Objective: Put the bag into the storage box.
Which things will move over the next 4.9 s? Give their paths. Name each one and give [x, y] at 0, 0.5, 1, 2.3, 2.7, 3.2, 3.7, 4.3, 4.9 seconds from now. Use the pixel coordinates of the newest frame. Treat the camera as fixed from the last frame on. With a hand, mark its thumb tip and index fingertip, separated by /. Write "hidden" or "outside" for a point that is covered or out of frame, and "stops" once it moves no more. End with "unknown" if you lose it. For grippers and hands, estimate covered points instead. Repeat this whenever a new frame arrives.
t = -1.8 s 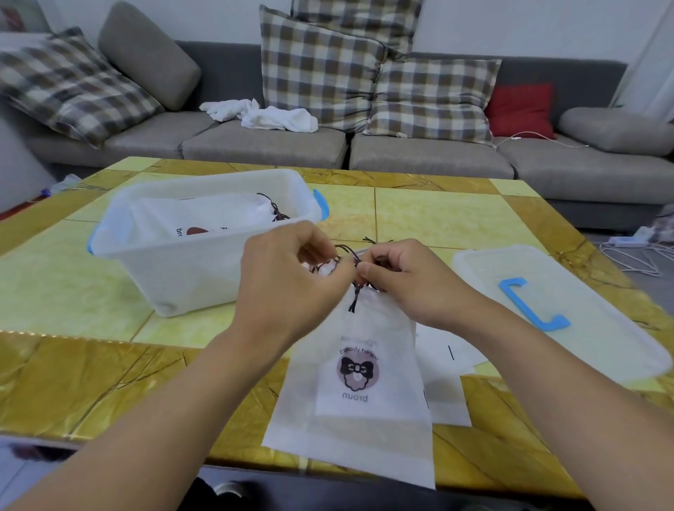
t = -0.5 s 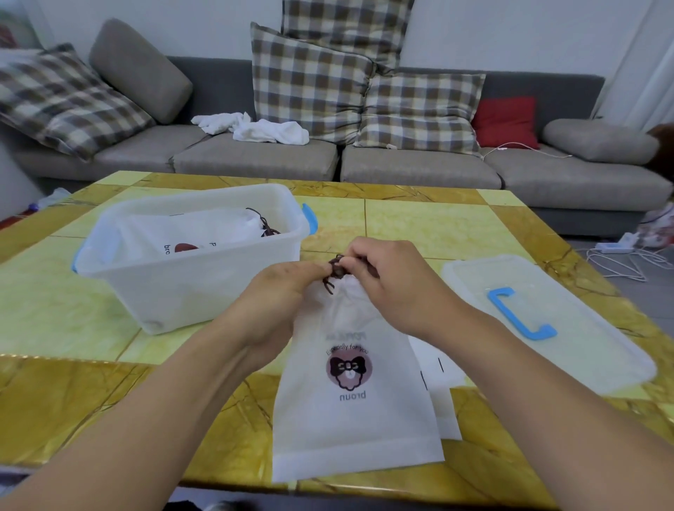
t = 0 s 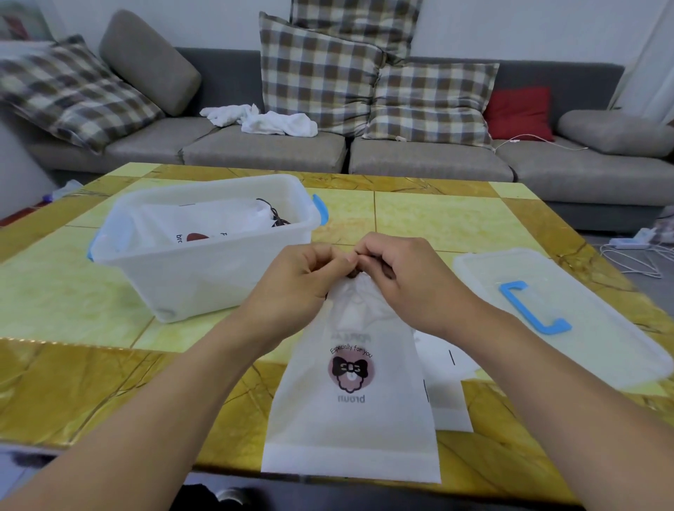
white drawstring bag with bow print: [351, 374] [361, 375] [332, 377] [354, 359] [326, 360] [326, 149] [285, 224] [307, 231] [307, 231]
white drawstring bag with bow print: [439, 356] [439, 356] [439, 356] [439, 356] [439, 356] [439, 356] [439, 356] [402, 347] [402, 390]
translucent storage box with blue latches: [206, 248] [206, 248] [206, 248] [206, 248] [206, 248] [257, 251] [261, 253] [270, 253] [270, 253]
left hand: [353, 255]/[354, 281] [344, 284]/[349, 274] [337, 262]/[342, 259] [317, 268]/[316, 276] [313, 241]/[290, 223] [272, 242]/[268, 251] [310, 256]/[299, 232] [389, 289]/[394, 273] [384, 283]/[364, 304]
right hand: [358, 258]/[365, 274] [358, 264]/[359, 280] [362, 249]/[352, 270] [385, 266]/[378, 278] [352, 283]/[362, 296] [413, 115]/[400, 116] [295, 253]/[320, 254] [430, 301]/[439, 298] [421, 278]/[438, 292]

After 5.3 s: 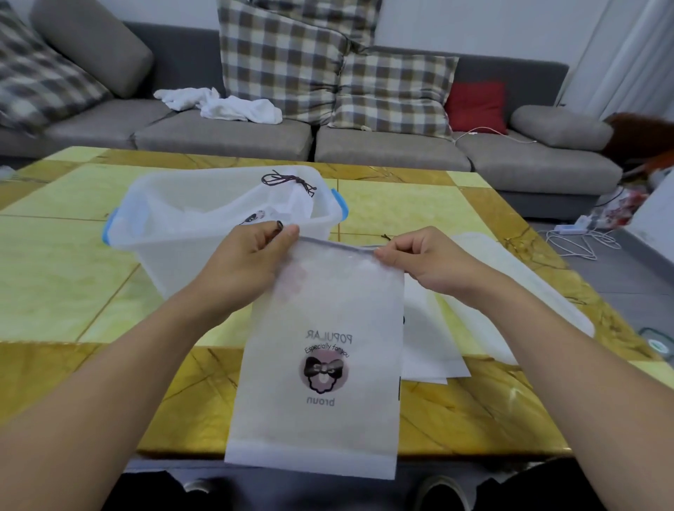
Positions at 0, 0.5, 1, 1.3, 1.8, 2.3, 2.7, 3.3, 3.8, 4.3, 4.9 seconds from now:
white drawstring bag with bow print: [324, 358] [335, 348] [317, 294] [315, 288] [311, 334] [311, 332] [311, 329] [338, 395] [335, 370] [309, 335] [331, 343]
left hand: [295, 226]/[281, 262] [267, 231]/[259, 267] [198, 184]/[200, 211] [155, 200]/[149, 207] [356, 283]/[354, 249] [316, 235]/[344, 252] [293, 232]/[323, 238] [302, 209]/[328, 243] [241, 192]/[259, 232] [271, 207]/[263, 232] [333, 293]/[300, 294]
right hand: [377, 248]/[382, 272] [400, 251]/[396, 264] [452, 204]/[466, 230] [477, 216]/[475, 213] [342, 219]/[328, 218] [337, 255]/[338, 264] [323, 288]/[336, 301] [324, 277]/[321, 255] [369, 212]/[358, 204] [364, 235]/[348, 246] [336, 282]/[356, 297]

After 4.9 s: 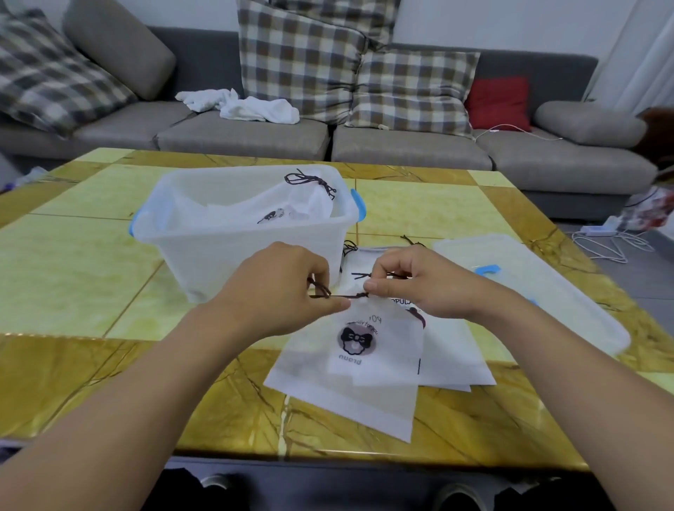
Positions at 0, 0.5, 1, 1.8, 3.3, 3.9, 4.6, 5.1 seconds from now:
white drawstring bag with bow print: [355, 348] [365, 362] [333, 377] [375, 392] [386, 401] [387, 399] [373, 386] [378, 383]
left hand: [354, 295]/[320, 295] [354, 302]/[323, 317] [345, 247]/[357, 283] [351, 254]/[354, 283] [355, 259]/[377, 287] [350, 247]/[370, 287] [355, 253]/[361, 248] [374, 268]/[371, 271]
right hand: [357, 285]/[377, 300] [360, 276]/[369, 291] [346, 266]/[370, 288] [352, 270]/[338, 252] [384, 248]/[386, 251] [378, 240]/[375, 250] [383, 233]/[383, 244] [399, 237]/[389, 231]

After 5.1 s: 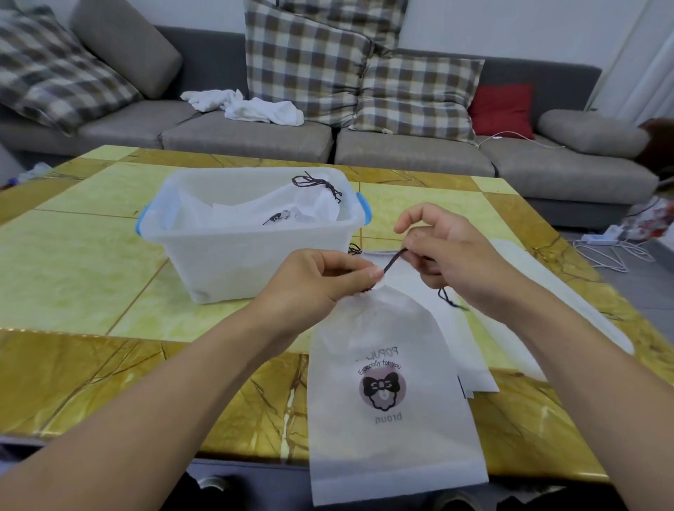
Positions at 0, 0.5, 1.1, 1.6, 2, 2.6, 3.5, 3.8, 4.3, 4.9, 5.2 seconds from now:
white drawstring bag with bow print: [383, 388] [402, 398] [376, 392] [380, 382] [375, 393] [365, 383] [354, 378] [330, 376] [337, 374] [350, 382] [347, 373]
left hand: [382, 273]/[378, 275] [350, 252]/[374, 279] [335, 245]/[367, 275] [356, 252]/[363, 276] [356, 248]/[365, 279] [342, 245]/[357, 258] [358, 252]/[358, 250] [353, 258]/[365, 249] [353, 251]/[356, 243] [349, 257]/[354, 250] [349, 260]/[348, 254]
right hand: [406, 242]/[396, 235] [379, 249]/[374, 252] [355, 273]/[358, 275] [364, 270]/[353, 272] [359, 268]/[360, 273] [367, 268]/[368, 265] [349, 271]/[360, 272] [350, 264]/[356, 260] [369, 256]/[365, 261] [368, 261]/[353, 252] [368, 252]/[366, 245]

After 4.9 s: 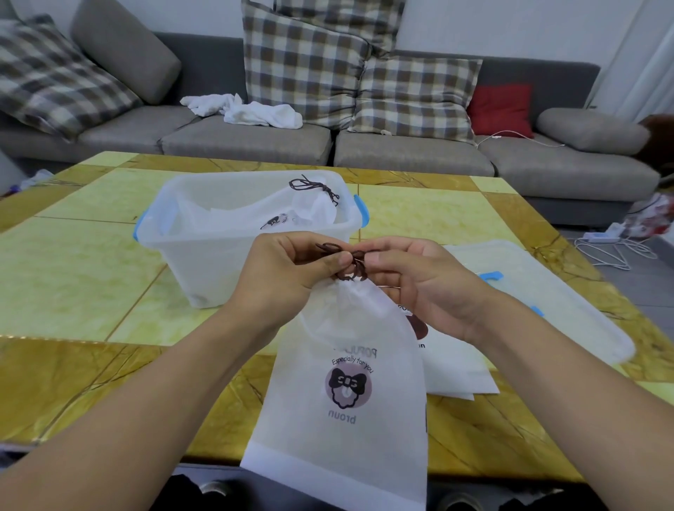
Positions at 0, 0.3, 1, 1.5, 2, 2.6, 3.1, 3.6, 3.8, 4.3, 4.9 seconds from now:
white drawstring bag with bow print: [348, 386] [345, 377] [354, 362] [348, 360] [343, 370] [341, 394] [337, 391] [339, 381] [353, 374] [341, 372] [355, 371]
left hand: [345, 259]/[350, 253] [345, 263]/[345, 257] [346, 256]/[349, 253] [349, 261]/[352, 253] [361, 266]/[368, 256] [349, 259]/[357, 250] [352, 258]/[356, 247] [347, 256]/[352, 245] [347, 255]/[351, 246] [343, 255]/[347, 244] [345, 259]/[352, 250]
right hand: [364, 263]/[350, 254] [365, 254]/[363, 248] [353, 273]/[355, 266] [355, 277]/[359, 267] [354, 279]/[361, 282] [356, 269]/[378, 275] [367, 267]/[377, 257] [370, 255]/[348, 244] [375, 246]/[354, 242] [362, 271]/[353, 248] [367, 238]/[365, 244]

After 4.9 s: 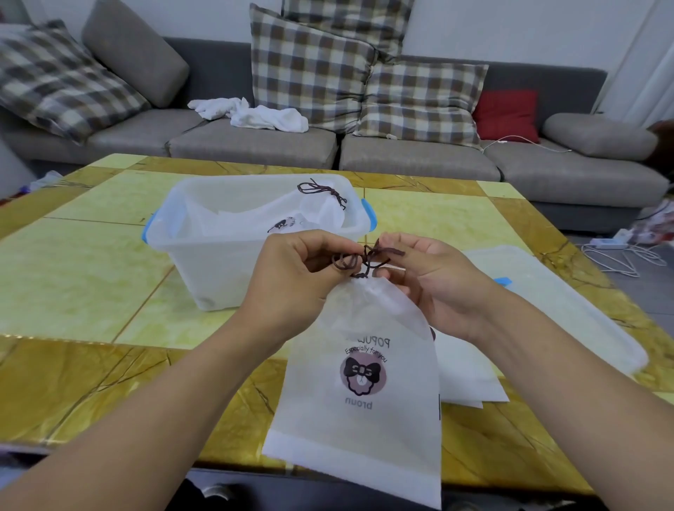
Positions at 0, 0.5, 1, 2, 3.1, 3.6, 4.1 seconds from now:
white drawstring bag with bow print: [363, 377] [351, 380] [357, 374] [349, 376] [370, 397] [350, 391] [341, 380]
left hand: [354, 263]/[361, 254] [354, 264]/[364, 255] [354, 269]/[365, 260] [346, 267]/[347, 265] [359, 250]/[375, 269] [329, 267]/[338, 260] [367, 255]/[360, 269]
right hand: [376, 242]/[374, 249] [380, 227]/[395, 257] [364, 253]/[368, 285] [360, 258]/[356, 279] [350, 247]/[354, 269] [361, 257]/[371, 281] [365, 263]/[364, 281]

